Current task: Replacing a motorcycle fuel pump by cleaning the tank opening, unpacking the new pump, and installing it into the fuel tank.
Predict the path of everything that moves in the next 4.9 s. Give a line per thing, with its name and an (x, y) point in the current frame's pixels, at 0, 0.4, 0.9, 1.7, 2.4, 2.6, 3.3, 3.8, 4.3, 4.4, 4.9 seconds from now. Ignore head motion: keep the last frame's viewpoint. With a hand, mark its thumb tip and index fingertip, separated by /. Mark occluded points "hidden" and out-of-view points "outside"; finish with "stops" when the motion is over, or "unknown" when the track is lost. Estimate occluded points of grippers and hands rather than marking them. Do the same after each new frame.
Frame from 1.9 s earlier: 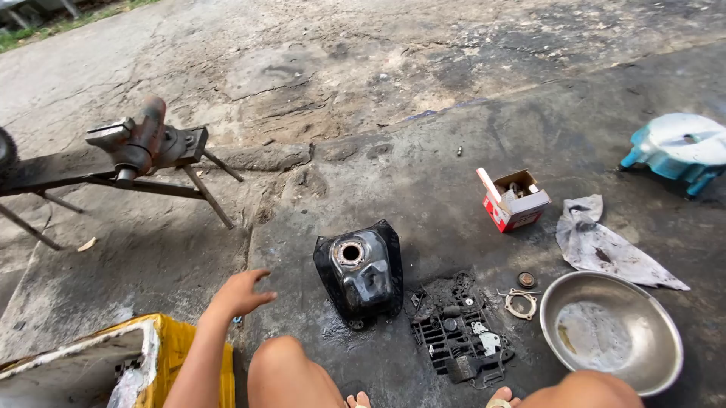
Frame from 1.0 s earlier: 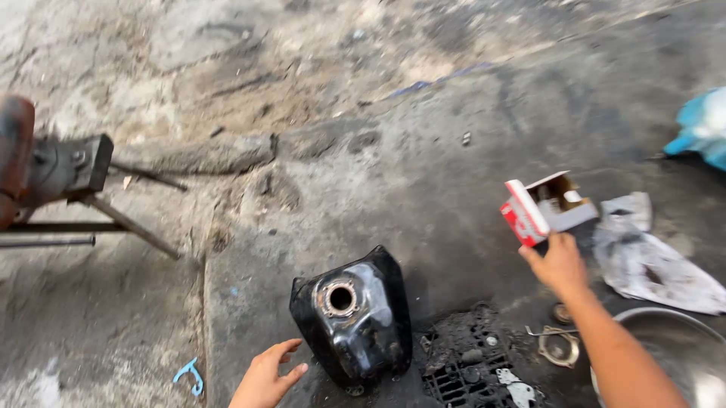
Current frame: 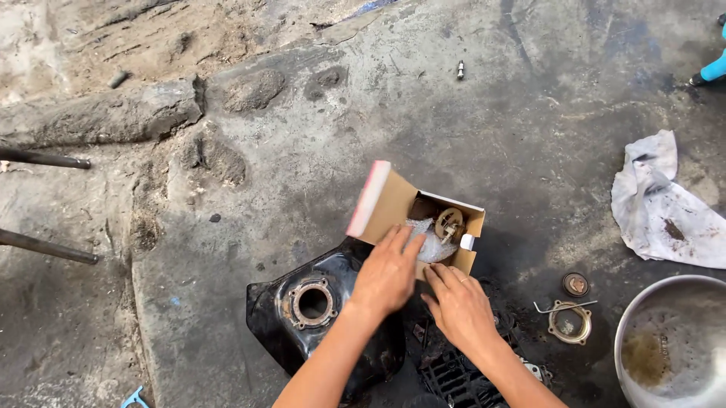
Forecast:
red and white cardboard box: (433, 230) (433, 232) (431, 238) (437, 240) (463, 320) stops
old brown-stained fuel pump: (449, 224) (439, 218) (440, 227) (674, 168) stops
bubble wrap bag: (429, 240) (429, 240) (429, 240) (426, 240) (440, 235) (447, 297) hidden hidden hidden hidden outside
left hand: (411, 267)/(422, 239) (408, 274)/(417, 256) (411, 275)/(419, 256) (416, 282)/(416, 263) (364, 236)/(393, 227) (364, 251)/(407, 238) outside outside outside outside outside
right hand: (429, 295)/(431, 271) (435, 232)/(434, 205) (452, 237)/(451, 235) (438, 230)/(430, 223) (475, 251)/(469, 239) (493, 343)/(489, 314) outside outside outside outside outside

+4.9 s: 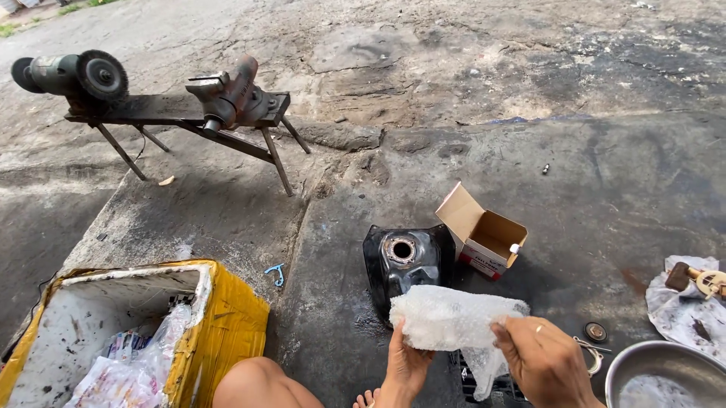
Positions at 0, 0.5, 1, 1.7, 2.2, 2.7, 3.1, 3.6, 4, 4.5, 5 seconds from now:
bubble wrap bag: (457, 323) (471, 346) (477, 340) (302, 246) (262, 219) stops
new white fuel pump: (433, 336) (445, 332) (456, 329) (489, 339) (493, 328) (518, 285) (511, 282) (535, 284) (536, 290) (528, 291) (515, 288)
left hand: (401, 321)/(419, 317) (405, 316)/(425, 310) (410, 290)/(416, 288) (272, 229)/(257, 227) (393, 272)/(383, 255) (465, 257)/(456, 252) (467, 249)/(467, 253) (520, 303)/(523, 297) (523, 309)/(525, 304) (517, 307)/(518, 305) (500, 303)/(505, 298)
right hand: (497, 332)/(504, 325) (503, 359)/(485, 353) (458, 359)/(455, 328) (528, 363)/(503, 332) (538, 353)/(510, 322) (551, 325)/(547, 291) (561, 303)/(534, 287) (590, 305)/(552, 294) (586, 312)/(548, 296) (578, 312)/(542, 298) (555, 319)/(534, 295)

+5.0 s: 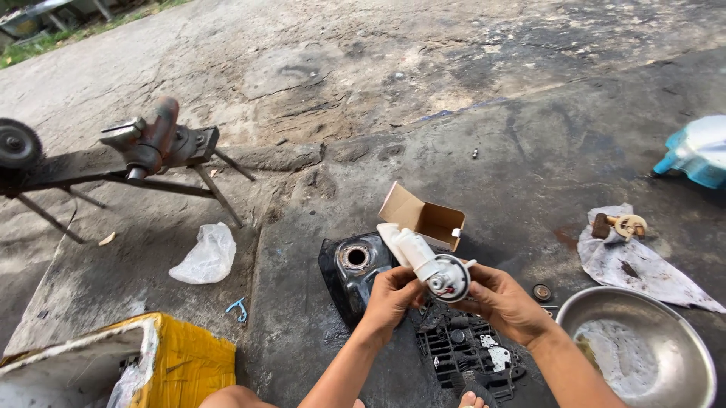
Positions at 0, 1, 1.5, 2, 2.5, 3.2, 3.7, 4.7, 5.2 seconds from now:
new white fuel pump: (433, 267) (348, 230) (403, 261) (389, 252) (386, 249) (395, 265) (394, 266) (392, 247) (384, 242)
left hand: (423, 285)/(428, 279) (342, 249)/(342, 247) (346, 256)/(349, 254) (350, 246)/(353, 243) (361, 250)/(364, 245) (367, 265)/(369, 265) (365, 256)/(372, 261) (365, 258)/(371, 255) (370, 270)/(371, 261)
right hand: (469, 287)/(452, 270) (372, 242)/(368, 231) (423, 270)/(418, 262) (417, 258)/(399, 255) (397, 250)/(397, 257) (426, 261)/(412, 258) (425, 266)/(413, 262) (404, 238)/(402, 232) (386, 238)/(381, 227)

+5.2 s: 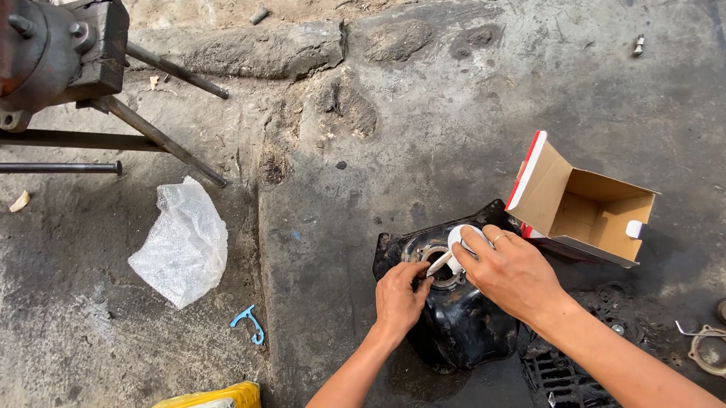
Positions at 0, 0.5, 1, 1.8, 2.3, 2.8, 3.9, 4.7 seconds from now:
new white fuel pump: (457, 249) (444, 249) (445, 258) (448, 261) hidden hidden (422, 284) (416, 289)
left hand: (427, 282)/(426, 266) (428, 278)/(428, 274) (430, 278)/(427, 264) (419, 293)/(417, 242) unknown
right hand: (472, 258)/(462, 240) (453, 256)/(443, 249) (445, 277)/(432, 271) (433, 290)/(433, 288) (417, 246)/(412, 233) (454, 285)/(454, 267) (500, 356)/(500, 321) (444, 297)/(432, 276)

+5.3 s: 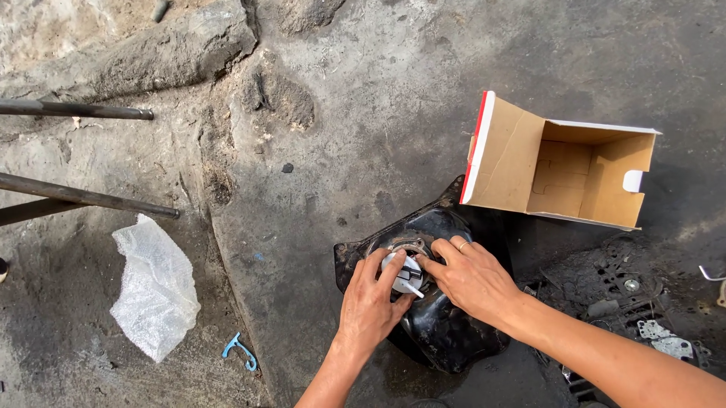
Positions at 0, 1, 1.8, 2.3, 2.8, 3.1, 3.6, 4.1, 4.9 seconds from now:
left hand: (408, 295)/(404, 253) (407, 294)/(402, 251) (408, 294)/(399, 254) (410, 294)/(401, 255) (411, 295)/(402, 255) (412, 295)/(402, 259) (417, 288)/(388, 264) (401, 290)/(395, 259) (393, 285)/(393, 267)
right hand: (439, 275)/(420, 254) (437, 279)/(417, 255) (438, 282)/(414, 256) (437, 281)/(415, 257) (439, 285)/(418, 249) (434, 288)/(422, 255) stops

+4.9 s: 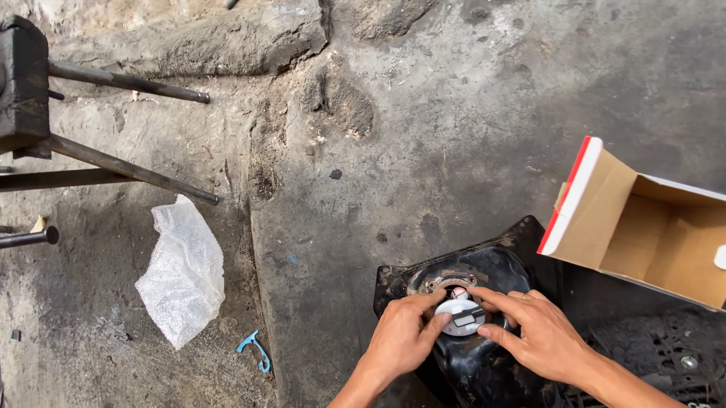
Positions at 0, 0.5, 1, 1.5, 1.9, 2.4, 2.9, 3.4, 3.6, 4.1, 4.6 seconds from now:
new white fuel pump: (459, 315) (456, 300) (504, 320) (534, 330) (530, 330) (530, 331) (512, 335) (491, 339) stops
metal retaining ring: hidden hidden outside outside outside outside outside (485, 312) (496, 303) (503, 298) (486, 298)
left hand: (442, 318)/(442, 297) (440, 307)/(433, 281) (481, 337)/(465, 290) (481, 327)/(473, 279) (478, 323)/(469, 276) (479, 321)/(470, 274) (470, 328)/(454, 273) (478, 348)/(461, 277) (483, 331)/(470, 269) (490, 321)/(478, 261) (459, 307)/(460, 271)
right hand: (482, 331)/(470, 293) (480, 305)/(483, 287) (722, 374)/(714, 352) outside outside outside outside (520, 299)/(507, 281) (528, 290)/(515, 270) (531, 292)/(523, 262) (520, 297)/(510, 268)

